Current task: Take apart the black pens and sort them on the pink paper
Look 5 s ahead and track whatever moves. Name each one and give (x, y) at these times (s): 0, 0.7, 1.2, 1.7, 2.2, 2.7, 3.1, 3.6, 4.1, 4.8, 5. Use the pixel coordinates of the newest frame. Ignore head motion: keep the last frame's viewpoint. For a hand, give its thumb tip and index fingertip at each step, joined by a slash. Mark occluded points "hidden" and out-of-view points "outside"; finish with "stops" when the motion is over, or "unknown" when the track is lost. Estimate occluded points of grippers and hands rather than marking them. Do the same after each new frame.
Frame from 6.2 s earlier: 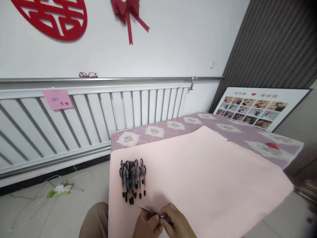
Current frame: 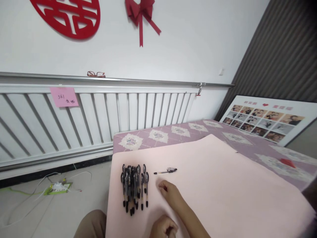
black capped gel pen: (147, 188) (147, 185) (154, 191) (152, 220) (161, 232) (163, 233) (157, 237) (164, 222) (144, 224) (140, 225) (139, 222)
left hand: (174, 231)/(177, 232) (153, 228)/(151, 230) (149, 221)/(147, 216) (151, 231)/(153, 233) outside outside/(163, 237) outside/(162, 235) (152, 234)/(149, 213) (149, 231)/(148, 221) (147, 230)/(147, 227) (146, 228)/(146, 228)
right hand: (162, 188)/(161, 191) (148, 195)/(148, 186) (155, 208)/(158, 196) (155, 232)/(155, 234) (161, 227)/(159, 224) (173, 220)/(173, 218) (172, 223)/(174, 225) (178, 220)/(178, 223) (157, 229)/(157, 228) (154, 229)/outside (152, 232)/outside

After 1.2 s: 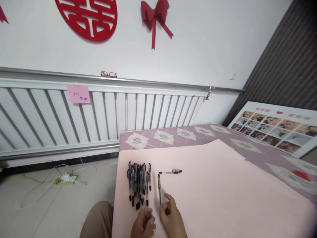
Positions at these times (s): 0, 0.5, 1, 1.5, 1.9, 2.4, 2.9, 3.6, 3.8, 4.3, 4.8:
black capped gel pen: (159, 190) (158, 216) (166, 228) (169, 229) (162, 233) (169, 219) (151, 218) (147, 218) stops
left hand: (155, 216)/(153, 212) (157, 226)/(158, 228) (159, 237)/outside (160, 237)/(168, 233) (160, 237)/(167, 232) (158, 228)/(154, 209) (156, 225)/(154, 216) (153, 225)/(153, 222) stops
right hand: (161, 206)/(163, 195) (161, 227)/(160, 229) (167, 223)/(165, 220) (179, 218)/(178, 216) (178, 220)/(179, 223) (184, 218)/(183, 221) (163, 224)/(163, 224) (160, 224)/outside (159, 226)/outside (160, 224)/(160, 237) (161, 223)/(161, 237)

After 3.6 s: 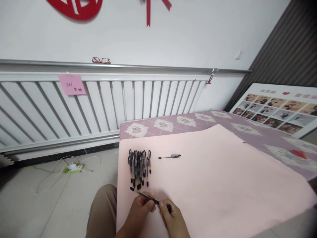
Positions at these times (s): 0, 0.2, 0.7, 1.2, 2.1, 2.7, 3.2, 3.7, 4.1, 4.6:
left hand: (154, 201)/(153, 199) (152, 200)/(152, 200) (153, 200)/(153, 198) (153, 200)/(153, 198) (153, 199)/(153, 198) (153, 199)/(153, 198) (152, 198)/(151, 197) (152, 197)/(151, 197) (151, 195)/(150, 197) (149, 194)/(149, 195)
right hand: (160, 201)/(161, 212) (158, 202)/(161, 212) (159, 200)/(160, 210) (160, 199)/(161, 210) (159, 201)/(159, 205) (159, 200)/(159, 209) (162, 201)/(163, 202) (162, 201)/(161, 199) (161, 201)/(160, 205) (166, 200)/(166, 202)

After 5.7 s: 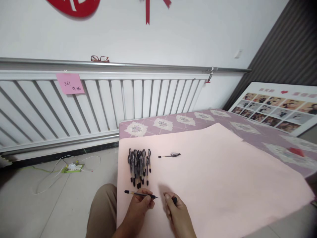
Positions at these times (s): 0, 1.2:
left hand: (152, 194)/(150, 194) (155, 199)/(154, 200)
right hand: (165, 193)/(164, 197) (162, 201)/(160, 204)

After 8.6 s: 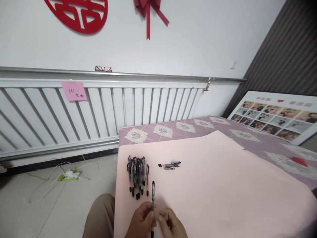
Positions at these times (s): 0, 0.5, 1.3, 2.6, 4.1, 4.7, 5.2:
black capped gel pen: (153, 206) (161, 208) (160, 212) (143, 204) stops
left hand: (155, 212)/(156, 209) (157, 221)/(161, 219) (157, 221)/(161, 218) (151, 208)/(151, 207) (149, 205)/(150, 203) (151, 206)/(151, 206) (151, 207)/(151, 205)
right hand: (159, 215)/(160, 221) (163, 196)/(163, 195) (167, 197)/(167, 203) (156, 207)/(158, 218) (154, 208)/(157, 218) (155, 206)/(157, 215) (156, 207)/(158, 217)

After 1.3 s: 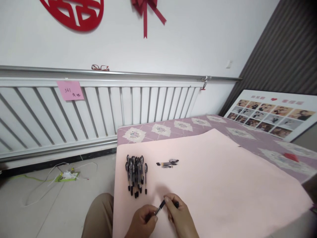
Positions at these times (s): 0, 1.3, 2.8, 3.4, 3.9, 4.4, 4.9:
black capped gel pen: (158, 210) (141, 202) stops
left hand: (155, 218)/(159, 215) (149, 206)/(150, 205) (148, 203)/(148, 201) stops
right hand: (165, 195)/(165, 201) (154, 204)/(157, 216) (153, 206)/(155, 215) (153, 204)/(155, 212) (154, 205)/(157, 215) (155, 205)/(157, 215) (156, 206)/(156, 210)

